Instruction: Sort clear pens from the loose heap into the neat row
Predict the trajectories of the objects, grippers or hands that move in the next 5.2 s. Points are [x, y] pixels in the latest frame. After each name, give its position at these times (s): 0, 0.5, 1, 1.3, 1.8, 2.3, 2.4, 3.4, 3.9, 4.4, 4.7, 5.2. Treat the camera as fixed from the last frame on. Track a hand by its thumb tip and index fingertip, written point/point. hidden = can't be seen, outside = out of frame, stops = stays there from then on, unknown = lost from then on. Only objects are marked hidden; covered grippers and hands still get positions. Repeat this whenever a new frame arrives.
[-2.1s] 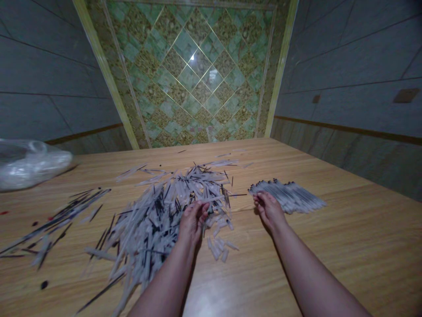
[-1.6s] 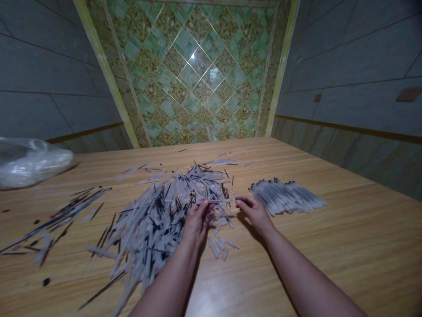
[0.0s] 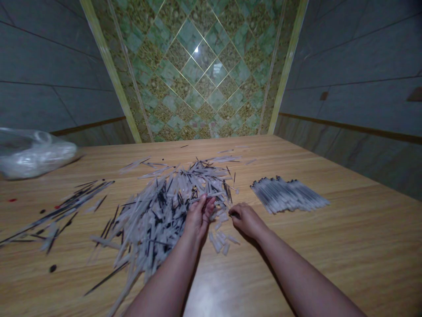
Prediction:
clear pen barrel: [208, 198] [209, 198] [218, 198] [219, 199] [220, 200] [220, 200] [220, 201] [220, 201] [221, 201] [221, 202] [220, 202] [211, 201]
small black pen end cap: hidden [227, 207] [234, 197] [234, 198] [235, 201] [236, 200] [235, 201] hidden hidden hidden hidden hidden
left hand: [206, 197]/[206, 197] [207, 197]/[207, 197] [213, 199]/[213, 197] [214, 199]/[215, 197] [216, 201]/[216, 198] [216, 201]/[216, 198] [216, 200]/[216, 198] [217, 201]/[218, 199] [218, 202]/[219, 200] [219, 202]/[219, 199] [219, 202]/[219, 199] [207, 194]/[211, 198]
right hand: [235, 218]/[228, 215] [229, 212]/[225, 207] [237, 200]/[236, 196] [237, 200]/[236, 196] [237, 198]/[235, 200] [239, 198]/[235, 199] [237, 200]/[235, 198] [237, 201]/[235, 203] [240, 198]/[238, 208] [238, 199]/[238, 208] [238, 199]/[238, 207] [234, 205]/[230, 206]

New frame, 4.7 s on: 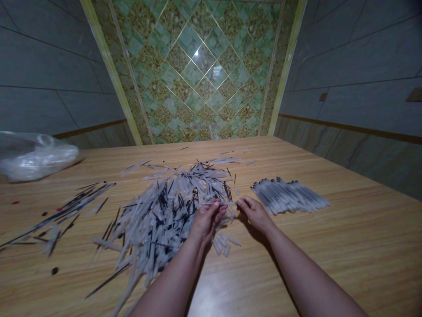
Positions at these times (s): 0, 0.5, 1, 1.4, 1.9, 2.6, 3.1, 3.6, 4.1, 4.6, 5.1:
clear pen barrel: [221, 203] [211, 203] [220, 206] [226, 208] [227, 210] [290, 192] hidden hidden hidden hidden hidden
clear pen barrel: hidden hidden hidden hidden hidden hidden hidden hidden [198, 202] [185, 195] [202, 202]
left hand: [219, 203]/[219, 201] [207, 196]/[211, 200] [220, 210]/[222, 202] [222, 212]/[227, 209] [225, 213]/[230, 215] [208, 201]/[210, 195] [200, 203]/[200, 199] [196, 191]/[193, 187] [201, 202]/[198, 203] [190, 197]/[192, 189] [206, 198]/[205, 191]
right hand: [239, 200]/[239, 209] [235, 206]/[230, 208] [241, 202]/[237, 198] [239, 205]/[237, 204] [237, 207]/[235, 206] [278, 188]/[278, 187] [244, 200]/[240, 199] [238, 211]/[233, 210] [237, 211]/[233, 210] [237, 211]/[233, 209] [209, 217]/[201, 213]

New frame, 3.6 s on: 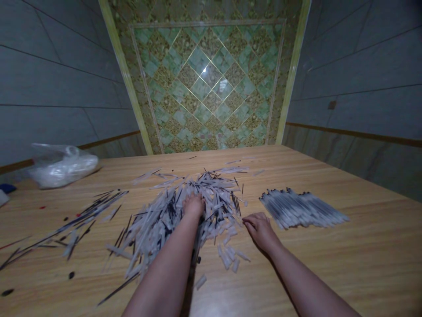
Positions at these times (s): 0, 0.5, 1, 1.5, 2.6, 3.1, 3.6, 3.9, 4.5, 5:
clear pen barrel: hidden [206, 212] [194, 204] [210, 211] [233, 211] [236, 212] [220, 215] [213, 211] [208, 210] [210, 209]
left hand: [204, 200]/[201, 196] [209, 211]/[206, 213] [198, 206]/[200, 198] [214, 207]/[213, 200] [229, 217]/[230, 215] [232, 220]/[234, 219] [227, 216]/[228, 212] [220, 211]/[220, 207] [214, 208]/[214, 205] [217, 210]/[217, 206]
right hand: [246, 222]/[242, 222] [246, 222]/[241, 221] [246, 222]/[241, 220] [217, 227]/[209, 223] [267, 197]/[265, 195] [258, 203]/[254, 194] [247, 216]/[243, 209] [234, 229]/[229, 225] [216, 231]/[213, 227] [243, 237]/[236, 230]

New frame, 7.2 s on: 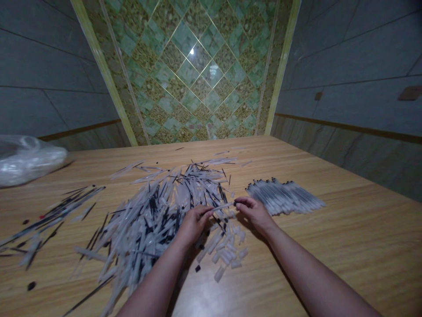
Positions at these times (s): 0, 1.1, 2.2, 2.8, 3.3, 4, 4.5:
clear pen barrel: [219, 208] [223, 211] [223, 210] [222, 212] [223, 215] [201, 206] [209, 205]
left hand: [212, 212]/[217, 210] [215, 214]/[219, 212] [216, 215]/[219, 212] [216, 215]/[220, 213] [219, 219]/[222, 215] [208, 203]/[205, 205] [212, 205]/[208, 204]
right hand: [237, 205]/[235, 202] [239, 204]/[236, 213] [240, 206]/[238, 213] [239, 208]/[238, 213] [239, 208]/[240, 217] [235, 213]/[234, 211] [232, 207]/[230, 204]

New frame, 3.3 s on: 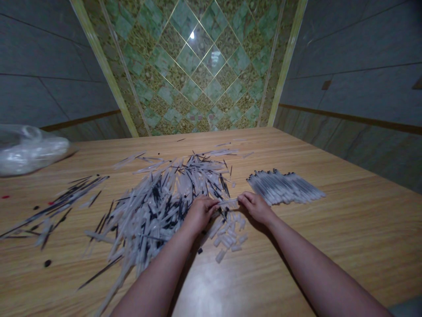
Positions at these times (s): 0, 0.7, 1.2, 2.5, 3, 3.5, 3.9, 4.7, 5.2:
clear pen barrel: [224, 203] [202, 194] [210, 194] [241, 178] [306, 189] hidden hidden hidden hidden
clear pen barrel: hidden hidden hidden hidden hidden hidden [192, 231] [185, 193] [188, 192]
left hand: [219, 207]/[223, 204] [209, 191]/[206, 194] [213, 194]/[209, 193] [220, 197]/[219, 195] [201, 208]/[196, 215] unknown
right hand: [239, 197]/[240, 206] [235, 202]/[234, 200] [232, 196]/[231, 194] [256, 182]/[255, 181] [297, 188]/[297, 185] [250, 192]/[245, 189] [220, 211]/[221, 210] [246, 186]/[246, 186] [244, 187]/[243, 187]

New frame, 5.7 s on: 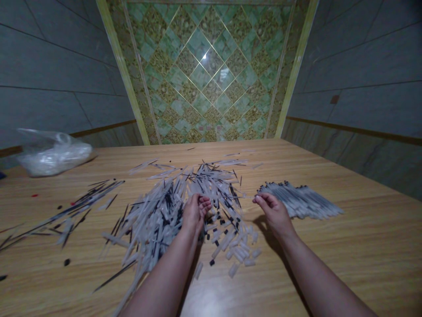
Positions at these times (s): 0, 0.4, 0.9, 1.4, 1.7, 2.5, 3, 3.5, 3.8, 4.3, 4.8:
clear pen barrel: [202, 199] [208, 198] [211, 199] [213, 200] [215, 200] [216, 200] [215, 199] [218, 199] [222, 200] stops
small black pen end cap: hidden hidden hidden hidden hidden hidden [230, 214] [240, 199] stops
left hand: [200, 195]/[202, 197] [208, 195]/[210, 197] [210, 197]/[213, 197] [214, 199]/[216, 199] [215, 199]/[216, 200] [215, 200]/[216, 201] [215, 198]/[216, 199] [216, 199]/[216, 200] [217, 200]/[217, 200] stops
right hand: [257, 197]/[256, 196] [258, 197]/[256, 195] [242, 212]/[239, 206] [237, 219]/[235, 219] [235, 218]/[234, 217] [234, 218]/[233, 218] [231, 217]/[229, 216] [239, 204]/[237, 199] [241, 200]/[241, 197] stops

